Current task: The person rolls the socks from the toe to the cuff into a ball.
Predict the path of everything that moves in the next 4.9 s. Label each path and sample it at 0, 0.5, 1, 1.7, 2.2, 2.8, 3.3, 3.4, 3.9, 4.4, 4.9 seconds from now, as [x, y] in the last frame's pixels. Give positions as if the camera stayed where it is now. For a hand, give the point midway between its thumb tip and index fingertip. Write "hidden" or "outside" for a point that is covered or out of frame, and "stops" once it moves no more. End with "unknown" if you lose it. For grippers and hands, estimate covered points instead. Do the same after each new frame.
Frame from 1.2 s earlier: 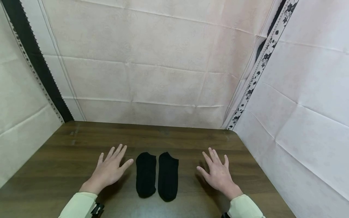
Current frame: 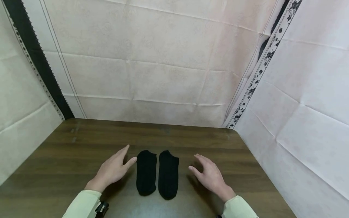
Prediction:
left hand: [132, 151] [134, 150] [133, 150] [134, 151] [136, 151] [138, 151] [139, 152] [140, 153] [141, 156] stops
right hand: [191, 161] [185, 162] [179, 163] [170, 166] [164, 169] [158, 172] [155, 174] [155, 174] [153, 177] [151, 180] [151, 182]

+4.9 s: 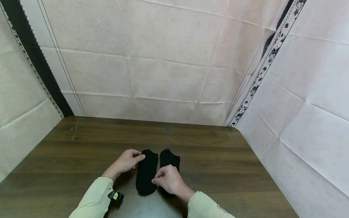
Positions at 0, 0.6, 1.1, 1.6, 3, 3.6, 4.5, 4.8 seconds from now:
black ankle sock: [147, 172] [146, 173] [145, 173] [145, 174] [148, 167] [149, 166] [153, 166] [154, 166]
left hand: [142, 155] [142, 154] [141, 154] [140, 154] [142, 144] [143, 143] [147, 144] [148, 144]
right hand: [152, 182] [151, 181] [150, 181] [150, 181] [155, 175] [156, 173] [159, 174] [161, 174]

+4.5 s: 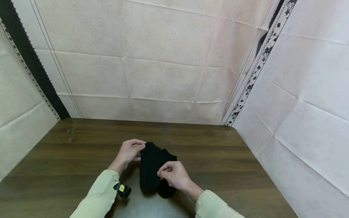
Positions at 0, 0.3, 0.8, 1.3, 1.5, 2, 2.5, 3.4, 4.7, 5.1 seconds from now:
black ankle sock: [150, 166] [151, 166] [154, 166] [156, 166] [157, 166] [160, 167] [163, 167] [166, 169] stops
left hand: [144, 144] [145, 144] [148, 144] [150, 144] [151, 144] [154, 145] [158, 146] [161, 148] [158, 152] [154, 152]
right hand: [157, 173] [158, 174] [160, 174] [162, 174] [164, 173] [167, 173] [170, 175] [173, 175] [172, 178] [174, 178]

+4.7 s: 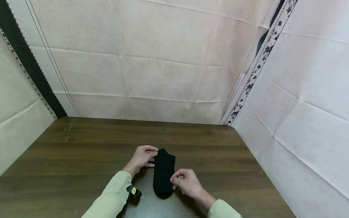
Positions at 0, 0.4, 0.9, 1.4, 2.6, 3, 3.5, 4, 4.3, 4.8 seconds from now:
left hand: [156, 152] [152, 152] [155, 170] [159, 193] [158, 197] [159, 197] [160, 195] stops
right hand: [169, 179] [172, 179] [166, 186] [163, 193] [163, 197] [163, 195] [163, 193] [162, 196] [162, 195] [162, 193]

